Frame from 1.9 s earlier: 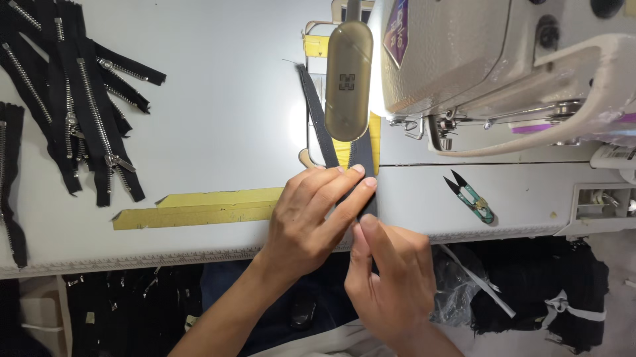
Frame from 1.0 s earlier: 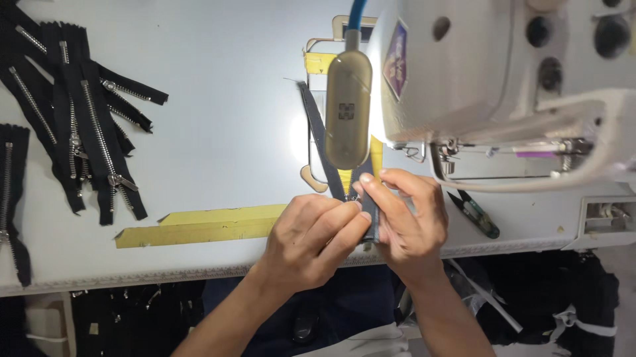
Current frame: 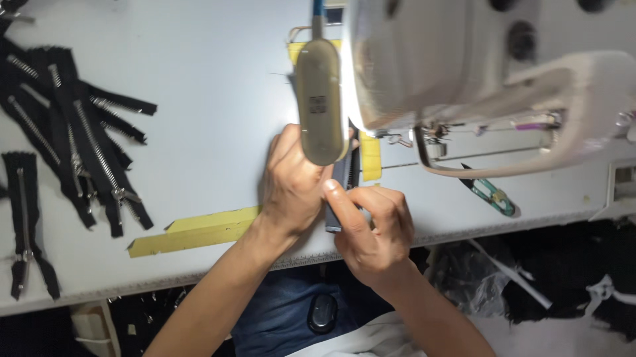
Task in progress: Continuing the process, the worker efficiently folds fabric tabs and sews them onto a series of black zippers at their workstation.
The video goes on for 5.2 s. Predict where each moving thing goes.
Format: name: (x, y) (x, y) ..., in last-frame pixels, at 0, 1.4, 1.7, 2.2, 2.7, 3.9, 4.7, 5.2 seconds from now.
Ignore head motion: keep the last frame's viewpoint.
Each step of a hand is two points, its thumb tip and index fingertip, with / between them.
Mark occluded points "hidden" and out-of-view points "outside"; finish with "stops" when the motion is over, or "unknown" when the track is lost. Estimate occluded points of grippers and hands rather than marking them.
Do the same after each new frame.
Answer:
black zipper with folded fabric strips: (340, 169) (334, 171) (336, 169) (331, 160) (327, 161) (334, 141) (324, 129) (325, 133)
left hand: (332, 150)/(352, 148) (342, 214)/(352, 194) (350, 218)/(359, 200) (335, 204)/(331, 186) (341, 208)/(333, 187) (332, 161)/(336, 131) (317, 143)/(326, 134) (316, 173)/(323, 172)
right hand: (354, 210)/(327, 191) (374, 224)/(387, 221) (371, 172)/(366, 159) (355, 170)/(352, 163) (336, 202)/(340, 170) (352, 186)/(346, 169) (348, 167)/(339, 144) (355, 174)/(342, 159)

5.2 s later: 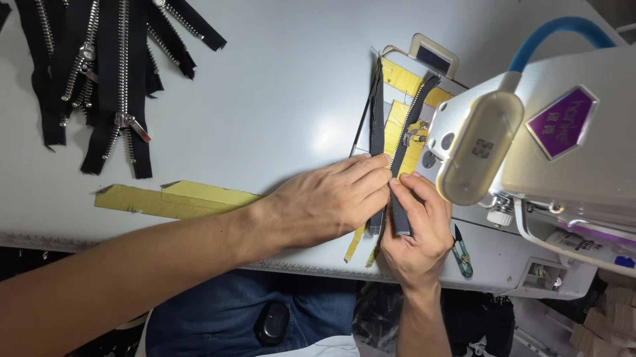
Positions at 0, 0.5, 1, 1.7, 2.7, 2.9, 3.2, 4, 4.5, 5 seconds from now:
black zipper with folded fabric strips: (394, 159) (407, 156) (405, 156) (408, 161) (399, 153) (401, 149) (397, 135) (398, 125) (409, 132) (409, 129)
left hand: (379, 193)/(381, 194) (409, 187)/(415, 182) (361, 192)/(402, 180) (421, 198)/(413, 193) (389, 188)/(401, 168) (397, 180)/(404, 158) (394, 161)/(388, 157) (400, 192)/(395, 179) (400, 185)/(404, 182) (408, 194)/(408, 192)
right hand: (395, 205)/(395, 187) (415, 214)/(417, 199) (417, 227)/(428, 225) (416, 205)/(413, 199) (407, 223)/(399, 187) (407, 222)/(397, 185) (400, 189)/(401, 161) (417, 185)/(421, 180) (381, 210)/(400, 206) (423, 195)/(432, 185)

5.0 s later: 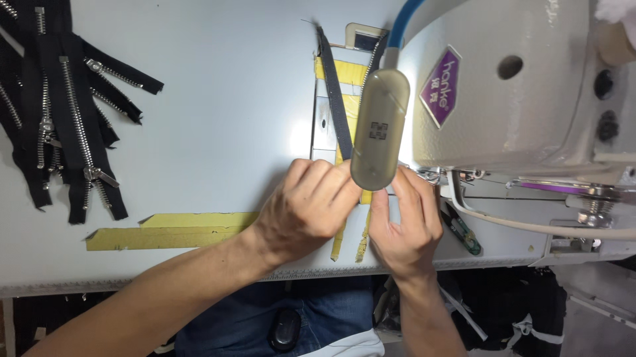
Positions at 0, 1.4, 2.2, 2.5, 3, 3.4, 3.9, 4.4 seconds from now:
black zipper with folded fabric strips: (350, 124) (349, 117) (348, 100) (347, 106) (334, 86) (341, 95) (354, 109) (353, 105)
left hand: (359, 187)/(362, 185) (350, 179)/(343, 162) (354, 170)/(353, 156) (349, 173)/(353, 173) (373, 162)/(342, 155) (340, 137)/(337, 144) (360, 10)/(350, 13) (351, 169)/(352, 143)
right hand: (385, 184)/(388, 173) (375, 171)/(355, 167) (377, 152)/(373, 145) (389, 155)/(380, 151) (383, 158)/(390, 142) (370, 177)/(363, 168) (366, 175)/(358, 163) (367, 184)/(364, 171)

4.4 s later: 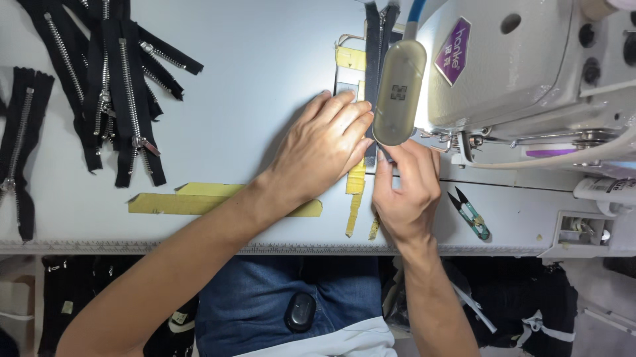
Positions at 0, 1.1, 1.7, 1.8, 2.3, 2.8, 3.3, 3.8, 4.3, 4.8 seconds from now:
black zipper with folded fabric strips: (376, 84) (374, 76) (380, 56) (381, 54) (381, 58) (373, 81) (371, 82) (374, 81) stops
left hand: (372, 144)/(374, 121) (382, 157)/(368, 158) (379, 157)/(373, 159) (379, 157)/(371, 159) (374, 154)/(366, 161) (385, 157)/(378, 152) (370, 151)/(374, 128) (371, 150)/(375, 128) (373, 153)/(376, 130) (368, 149)/(374, 127)
right hand: (387, 157)/(385, 144) (389, 184)/(386, 177) (391, 162)/(389, 155) (394, 164)/(387, 156) (405, 180)/(400, 175) (391, 149)/(380, 145) (384, 157)/(378, 143) (387, 164)/(379, 145) (393, 160)/(379, 146) (384, 161)/(375, 142)

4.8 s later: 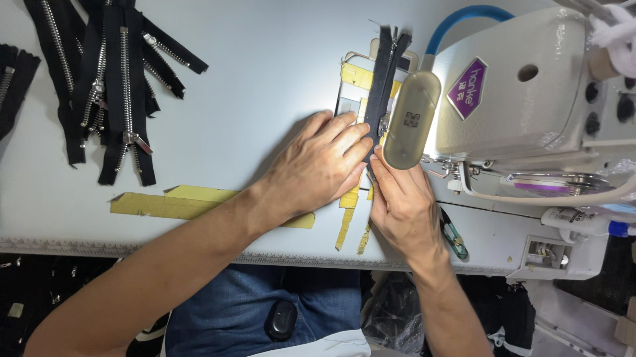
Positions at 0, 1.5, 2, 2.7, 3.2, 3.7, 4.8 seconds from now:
black zipper with folded fabric strips: (379, 104) (385, 116) (387, 111) (389, 94) (389, 80) (385, 81) (236, 170)
left hand: (365, 167)/(372, 146) (367, 177)/(352, 153) (365, 186)/(362, 161) (367, 166)/(376, 135) (368, 172)/(378, 151) (367, 158)/(377, 138) (236, 206)/(221, 185)
right hand: (378, 180)/(371, 161) (385, 193)/(379, 169) (372, 197)/(382, 171) (367, 183)/(381, 160) (368, 182)/(382, 157) (371, 188)/(385, 163) (287, 194)/(279, 172)

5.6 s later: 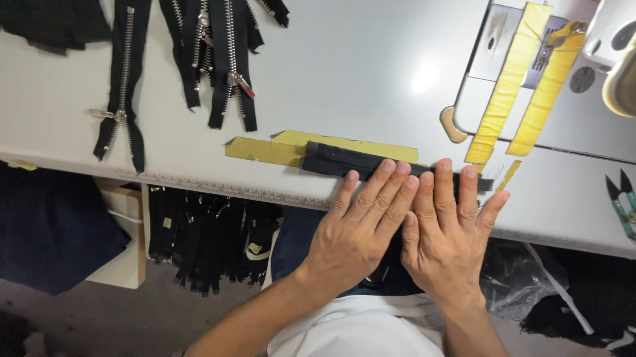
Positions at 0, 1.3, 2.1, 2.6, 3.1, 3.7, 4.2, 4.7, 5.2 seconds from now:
left hand: (394, 220)/(415, 185) (347, 165)/(356, 170) (364, 205)/(373, 188) (358, 206)/(373, 184) (363, 201)/(374, 168) (350, 213)/(343, 187) (387, 208)/(385, 176) (433, 218)/(435, 177) (432, 216)/(438, 177)
right hand: (409, 223)/(425, 180) (408, 180)/(404, 183) (395, 182)/(389, 168) (389, 197)/(387, 179) (398, 194)/(398, 177) (426, 225)/(456, 192) (455, 222)/(480, 184) (497, 202)/(499, 189) (463, 201)/(484, 176)

